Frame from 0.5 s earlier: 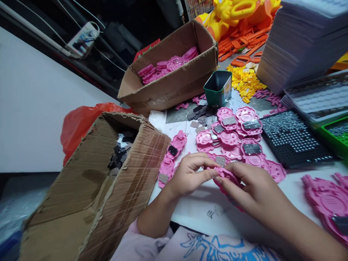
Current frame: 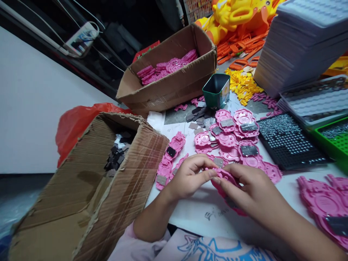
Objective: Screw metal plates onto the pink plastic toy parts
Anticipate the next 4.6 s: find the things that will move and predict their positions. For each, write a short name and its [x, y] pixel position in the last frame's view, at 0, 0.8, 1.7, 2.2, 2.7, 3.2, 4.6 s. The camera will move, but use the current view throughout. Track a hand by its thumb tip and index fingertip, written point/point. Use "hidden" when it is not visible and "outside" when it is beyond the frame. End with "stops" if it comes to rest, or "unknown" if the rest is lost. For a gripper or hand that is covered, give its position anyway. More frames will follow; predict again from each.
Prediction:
pink plastic toy part with metal plate: [227, 184] [222, 188] [230, 193] [222, 185] [219, 186] [221, 186] [200, 174]
left hand: [218, 172]/[219, 173] [217, 191]/[215, 182] [218, 193]/[210, 193] [212, 186]/[215, 181] [212, 192]/[216, 185] [214, 194]/[218, 185] [203, 155]/[204, 159]
right hand: [220, 176]/[229, 187] [225, 188]/[226, 190] [222, 190]/[233, 200] [230, 188]/[220, 177] [227, 186]/[219, 180] [228, 187]/[222, 183] [238, 174]/[234, 161]

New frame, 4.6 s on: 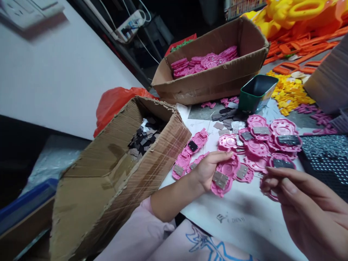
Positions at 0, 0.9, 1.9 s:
pink plastic toy part with metal plate: [225, 174] [218, 181] [235, 179]
left hand: [232, 156]/[232, 160] [225, 160]/[230, 175] [235, 161]/[238, 167]
right hand: [277, 185]/[271, 170] [266, 188]/[257, 173] [237, 196]/[245, 178]

